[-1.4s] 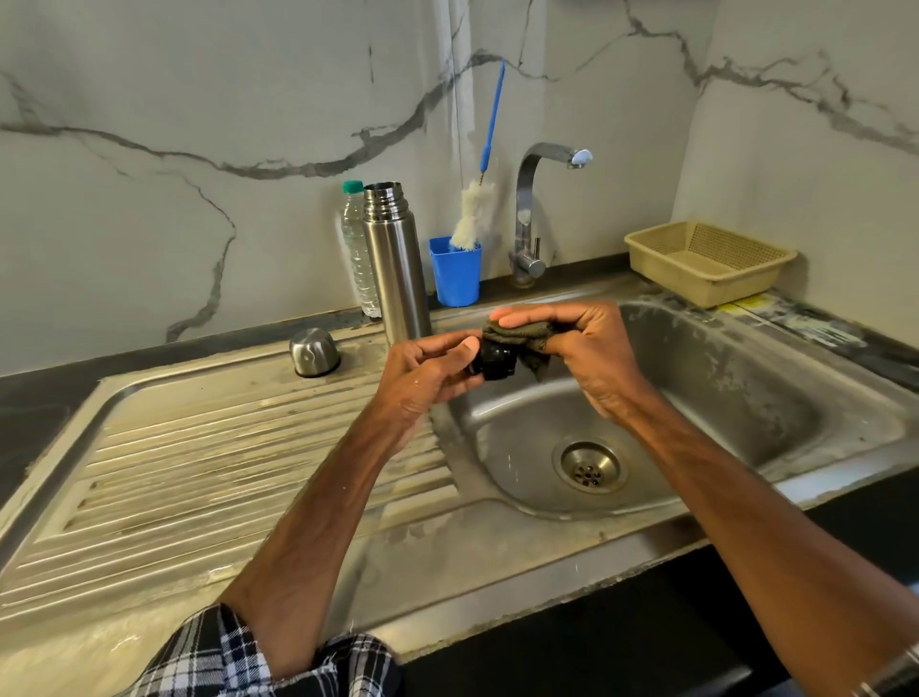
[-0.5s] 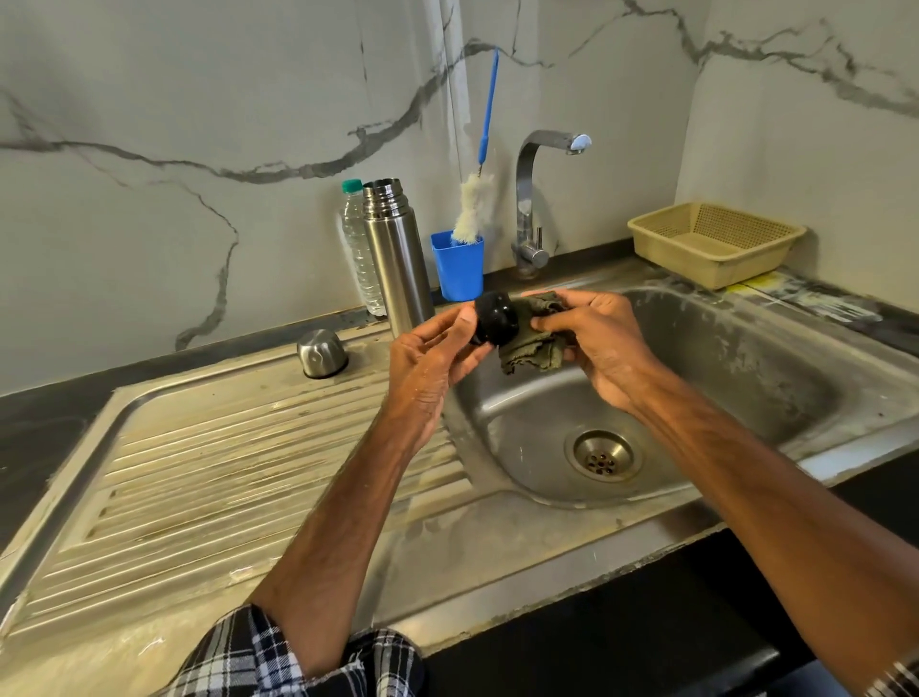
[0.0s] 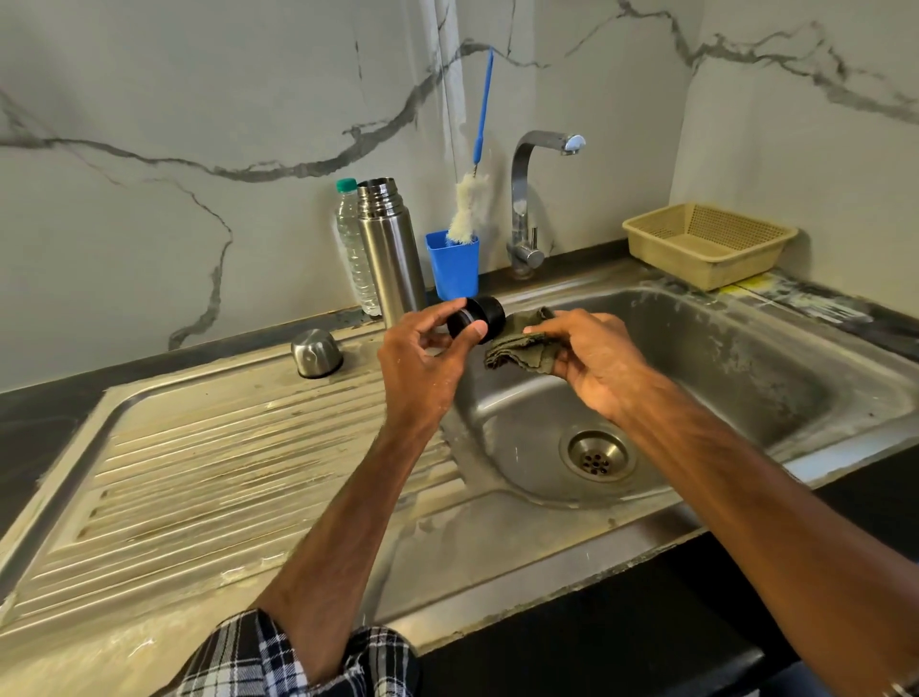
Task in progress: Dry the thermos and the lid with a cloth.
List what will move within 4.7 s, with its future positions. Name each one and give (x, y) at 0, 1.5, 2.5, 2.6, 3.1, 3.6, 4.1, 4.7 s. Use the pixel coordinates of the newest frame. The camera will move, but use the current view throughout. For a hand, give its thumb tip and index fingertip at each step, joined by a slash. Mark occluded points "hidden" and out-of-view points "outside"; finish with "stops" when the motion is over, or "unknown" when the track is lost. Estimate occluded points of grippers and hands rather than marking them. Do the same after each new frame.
black thermos stopper: (478, 318) (473, 318) (478, 318) (474, 317) (408, 329) (350, 317) (365, 343) (362, 342)
dark olive cloth: (523, 342) (514, 339) (515, 335) (509, 327) (465, 326) (449, 322) (453, 322) (457, 322)
left hand: (479, 324)/(456, 298) (451, 321)/(452, 310) (458, 323)/(456, 310) (453, 323)/(451, 309) (405, 326)/(392, 318) (359, 306)/(350, 308) (370, 330)/(358, 324) (345, 336)/(311, 313)
right hand: (528, 336)/(526, 326) (518, 335)/(509, 288) (518, 330)/(512, 284) (516, 329)/(506, 281) (471, 314)/(463, 284) (451, 329)/(440, 295) (455, 332)/(447, 297) (455, 333)/(454, 297)

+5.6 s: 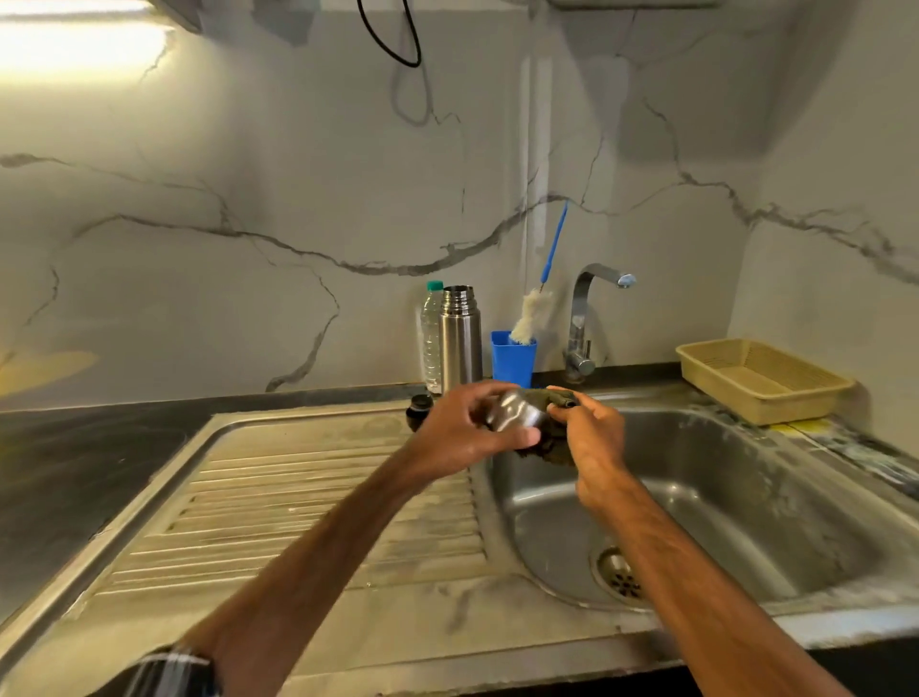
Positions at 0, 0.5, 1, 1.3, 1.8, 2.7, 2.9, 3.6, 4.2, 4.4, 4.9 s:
steel thermos cup lid: (514, 412) (568, 418) (523, 426) (518, 430) (510, 419) (506, 420) (503, 421) (508, 441) (499, 438) (498, 437) (515, 441)
dark olive cloth: (553, 425) (597, 444) (570, 437) (566, 437) (552, 425) (544, 430) (538, 426) (535, 438) (526, 440) (524, 440) (549, 445)
left hand: (536, 440)/(528, 397) (582, 439)/(547, 391) (527, 439)/(508, 427) (517, 444)/(501, 433) (498, 429)/(498, 424) (491, 427)/(493, 421) (490, 425)/(494, 421) (500, 434)/(497, 430) (502, 433)/(503, 431) (502, 437)/(496, 457) (502, 448)/(506, 457)
right hand: (554, 410)/(550, 388) (602, 428)/(592, 407) (577, 423)/(583, 397) (570, 424)/(574, 397) (555, 437)/(546, 390) (554, 444)/(544, 397) (549, 445)/(534, 398) (550, 459)/(526, 406) (552, 459)/(520, 415) (552, 460)/(520, 418) (562, 459)/(532, 414)

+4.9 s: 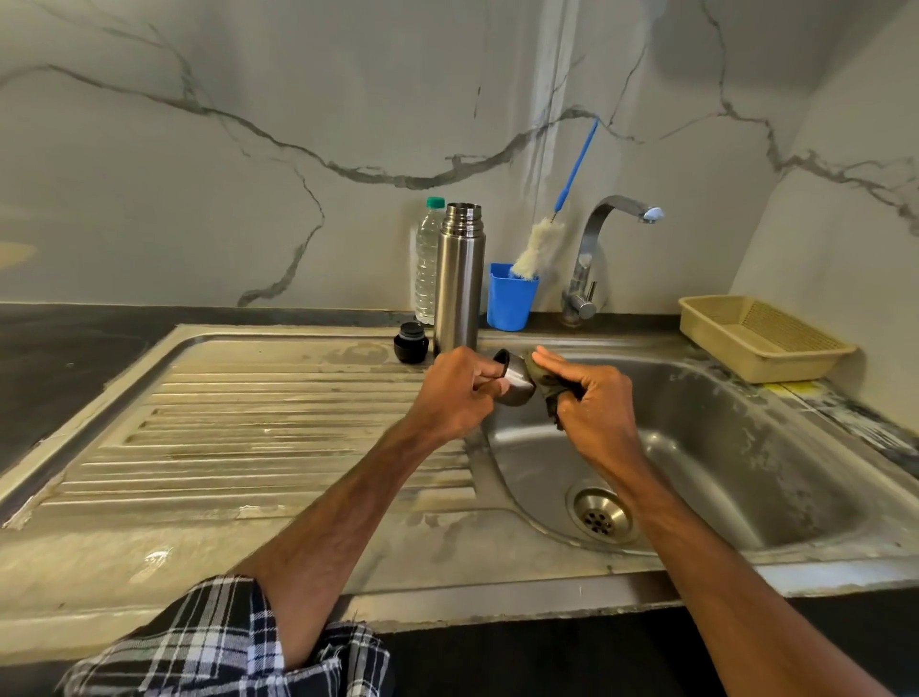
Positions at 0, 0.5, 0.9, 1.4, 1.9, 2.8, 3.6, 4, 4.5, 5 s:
steel thermos cup lid: (513, 378) (517, 387) (507, 380) (520, 363) (504, 338) (517, 350) (511, 355) (500, 359) (497, 360) (506, 340)
dark olive cloth: (550, 385) (551, 388) (548, 376) (567, 358) (541, 372) (548, 380) (540, 378) (519, 368) (517, 368) (537, 361)
left hand: (499, 384)/(501, 394) (505, 384)/(517, 386) (494, 371)/(513, 365) (494, 357)/(505, 348) (485, 347)/(488, 347) (510, 357)/(516, 363) (517, 358)/(524, 371) (498, 348)/(517, 358) (493, 346)/(510, 357) (488, 344)/(497, 349)
right hand: (561, 401)/(536, 351) (568, 398)/(540, 348) (556, 385)/(533, 346) (575, 370)/(555, 326) (554, 374)/(559, 331) (552, 383)/(556, 348) (546, 390)/(544, 341) (541, 400)/(521, 342) (543, 400)/(515, 343) (537, 377)/(553, 326)

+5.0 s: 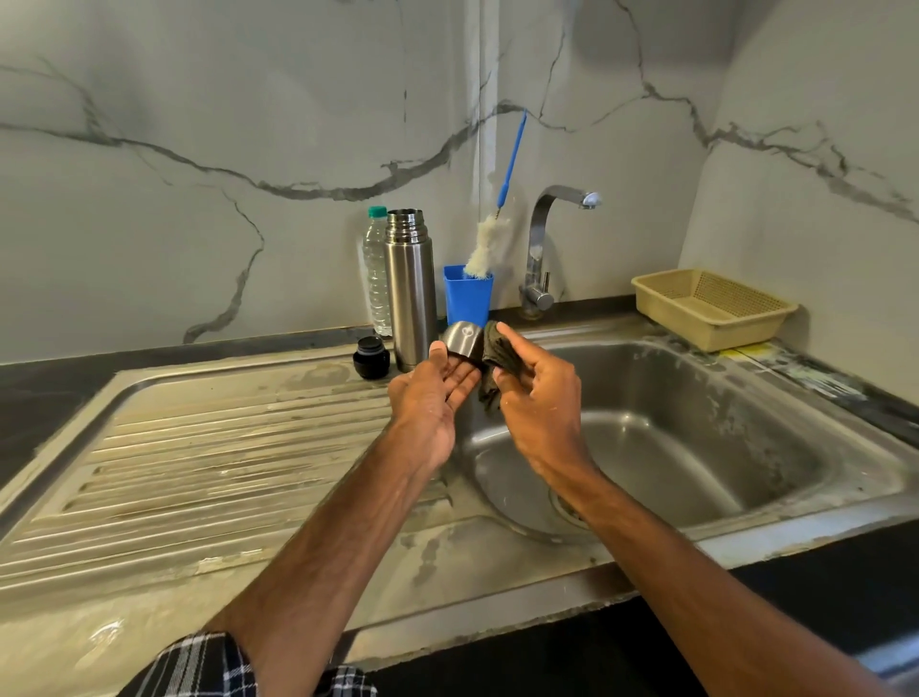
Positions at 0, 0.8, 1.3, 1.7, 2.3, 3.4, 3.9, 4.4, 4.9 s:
steel thermos cup lid: (464, 342) (485, 360) (465, 365) (485, 387) (479, 339) (469, 357) (486, 378) (449, 371) (334, 359)
dark olive cloth: (497, 359) (520, 361) (486, 374) (506, 375) (496, 384) (504, 379) (513, 393) (487, 390) (462, 385)
left hand: (446, 349)/(456, 353) (460, 355)/(466, 352) (457, 350)/(475, 360) (476, 369)/(493, 378) (461, 335)/(474, 334) (472, 354)/(469, 359) (489, 382)/(483, 400) (437, 365)/(446, 370) (311, 358)/(322, 360)
right hand: (499, 375)/(508, 322) (526, 373)/(515, 320) (515, 390)/(477, 339) (530, 388)/(484, 345) (509, 382)/(497, 366) (516, 380)/(509, 343) (523, 389)/(508, 356) (504, 386)/(486, 364) (477, 383)/(470, 363)

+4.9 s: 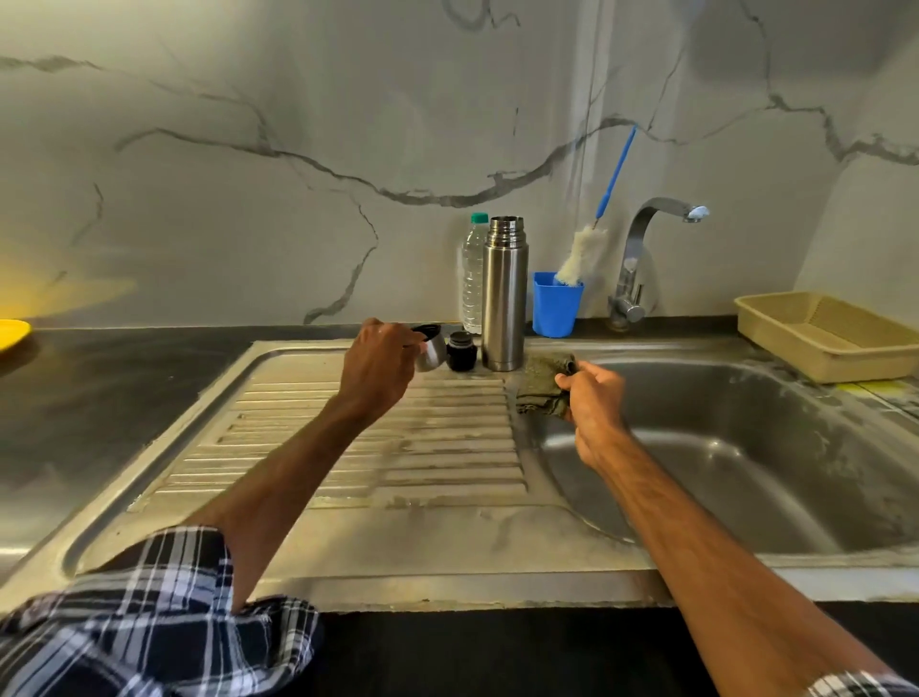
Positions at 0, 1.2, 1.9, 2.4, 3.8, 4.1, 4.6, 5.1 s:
dark olive cloth: (544, 384) (558, 371) (561, 376) (560, 377) (821, 344) (823, 340) (834, 339) (834, 339)
left hand: (412, 344)/(420, 347) (413, 352)/(424, 338) (485, 381)/(500, 369) (495, 383)/(507, 373) (794, 374)/(797, 365) (757, 377)/(764, 368) (535, 371)/(553, 369) (413, 351)/(424, 344)
right hand: (560, 384)/(555, 364) (573, 371)/(582, 352) (575, 376)/(576, 365) (575, 373)/(576, 359) (810, 344)/(842, 322) (812, 331)/(822, 317) (595, 335)/(584, 331) (477, 298)/(518, 288)

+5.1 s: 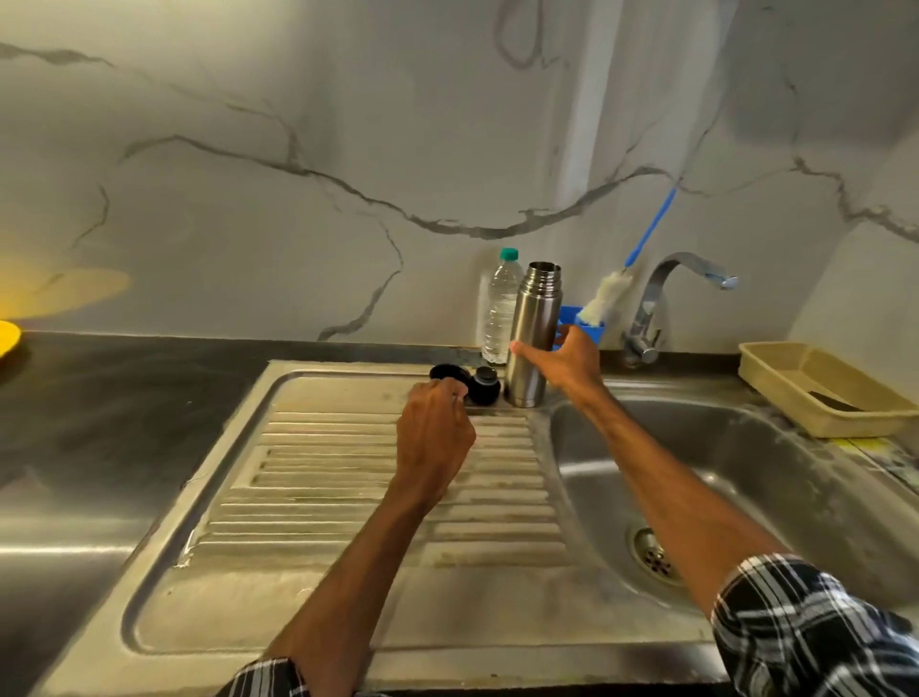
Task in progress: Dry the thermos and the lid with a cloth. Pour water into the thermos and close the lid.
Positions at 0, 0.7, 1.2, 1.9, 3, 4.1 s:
black thermos stopper: (484, 387) (484, 387) (484, 387) (484, 387) (492, 387) (515, 438)
steel thermos body: (533, 335) (549, 338) (429, 378) (386, 382) stops
left hand: (452, 399)/(461, 392) (444, 397)/(449, 392) (359, 412)/(366, 402) (342, 403)/(341, 437) (476, 426)/(478, 415) (467, 396)/(474, 382)
right hand: (513, 345)/(550, 334) (525, 349)/(563, 324) (401, 397)/(436, 360) (355, 409)/(400, 367) (475, 399)/(491, 382) (538, 402)/(538, 403)

